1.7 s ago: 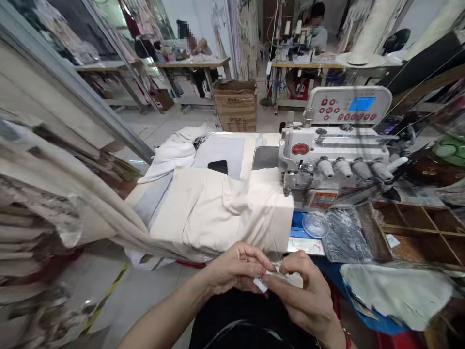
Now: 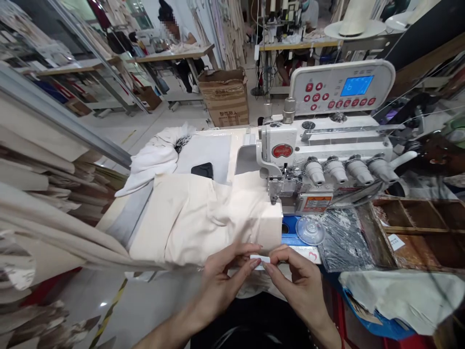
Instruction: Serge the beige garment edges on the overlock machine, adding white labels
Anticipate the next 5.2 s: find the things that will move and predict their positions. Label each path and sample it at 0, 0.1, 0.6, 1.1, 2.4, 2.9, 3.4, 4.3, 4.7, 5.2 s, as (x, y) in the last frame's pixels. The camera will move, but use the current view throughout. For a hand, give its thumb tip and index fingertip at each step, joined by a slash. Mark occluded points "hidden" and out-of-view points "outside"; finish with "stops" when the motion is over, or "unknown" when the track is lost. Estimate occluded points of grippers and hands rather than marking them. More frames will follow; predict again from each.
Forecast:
small white label: (260, 260) (262, 260) (275, 209) (274, 204) hidden hidden hidden hidden hidden hidden
beige garment: (211, 221) (211, 221) (211, 221) (211, 221) (217, 227) (229, 224) (222, 223) (229, 215) (234, 218) (235, 218)
left hand: (256, 259)/(259, 249) (258, 260)/(259, 249) (267, 200)/(262, 195) (265, 194)/(261, 190) (225, 228)/(227, 230) (245, 139)/(238, 156) (215, 237)/(225, 214) (249, 198)/(258, 187) (252, 175)/(244, 171) (255, 146)/(248, 123)
right hand: (267, 261)/(269, 271) (269, 263)/(271, 274) (289, 217)/(284, 216) (291, 218)/(276, 205) (279, 271)/(270, 276) unknown

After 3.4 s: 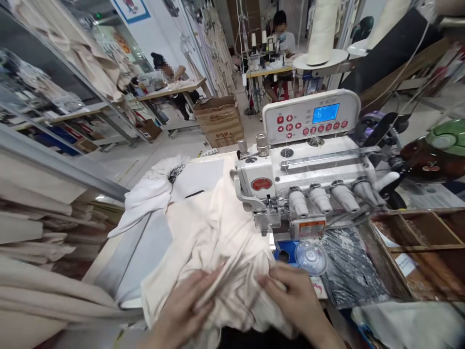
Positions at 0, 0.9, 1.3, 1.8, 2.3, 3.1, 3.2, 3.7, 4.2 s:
beige garment: (214, 257) (221, 248) (227, 251) (228, 250) (224, 236) (204, 225) (202, 226) (204, 219) (197, 222)
left hand: (202, 281)/(211, 254) (235, 232)/(244, 219) (238, 205)/(231, 200) (236, 177)/(230, 153) unknown

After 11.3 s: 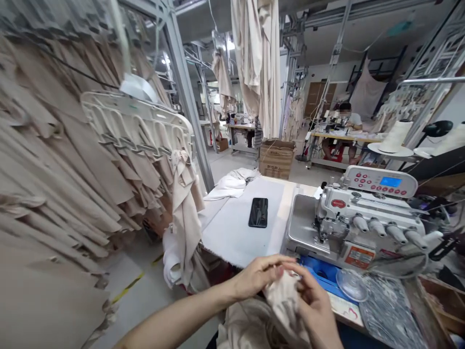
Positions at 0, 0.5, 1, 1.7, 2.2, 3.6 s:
beige garment: (265, 315) (272, 292) (273, 291) (277, 262) (263, 251) (262, 245)
left hand: (286, 268)/(296, 266) (288, 245)/(285, 247) (287, 235)/(279, 242) (275, 171)/(267, 167) (270, 149)/(259, 145) (272, 140)/(262, 134)
right hand: (290, 286)/(289, 270) (287, 277)/(292, 256) (280, 261)/(276, 264) (299, 286)/(298, 294) (306, 283)/(306, 292) (273, 257)/(266, 265)

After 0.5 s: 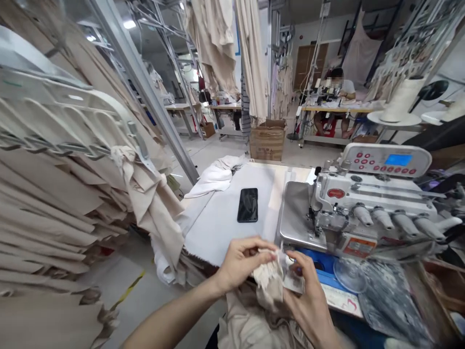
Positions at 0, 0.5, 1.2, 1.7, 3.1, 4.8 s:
beige garment: (262, 310) (260, 314) (263, 282) (248, 262) (244, 259) (286, 264)
left hand: (276, 254)/(274, 252) (275, 241)/(268, 246) (249, 163)/(239, 157) (242, 130)/(227, 127) (244, 116)/(231, 110) (303, 213)/(307, 205)
right hand: (281, 283)/(285, 258) (269, 271)/(265, 272) (293, 296)/(294, 302) (301, 291)/(302, 298) (262, 263)/(255, 273) (309, 272)/(308, 289)

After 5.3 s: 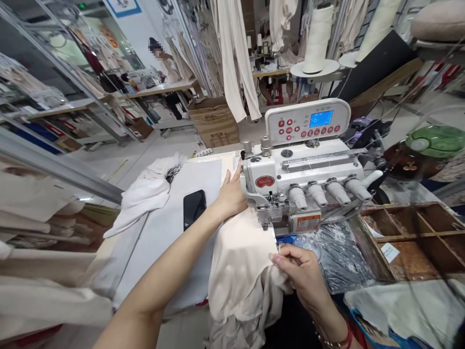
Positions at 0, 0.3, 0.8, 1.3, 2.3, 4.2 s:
beige garment: (243, 267) (244, 268) (245, 257) (230, 270) (204, 261) (208, 291)
right hand: (270, 254)/(274, 266) (270, 254)/(270, 263) (269, 259)/(272, 272) (259, 264)/(263, 285) (267, 260)/(279, 287) outside

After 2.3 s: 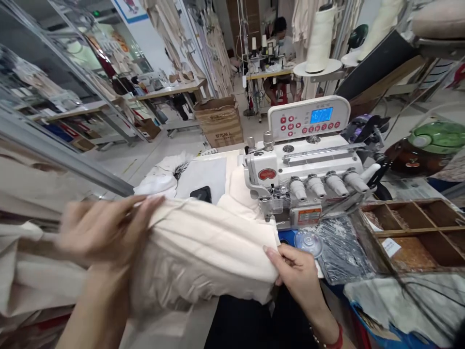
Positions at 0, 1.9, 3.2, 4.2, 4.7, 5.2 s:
beige garment: (211, 247) (214, 276) (212, 247) (222, 267) (228, 252) (211, 249)
left hand: (155, 202)/(148, 196) (196, 220)/(190, 202) (227, 267)/(228, 270) (255, 294)/(261, 290) (206, 238)/(205, 233) (198, 204)/(197, 192)
right hand: (269, 248)/(280, 274) (257, 335)/outside (276, 255)/(268, 255) (280, 255)/(276, 273) unknown

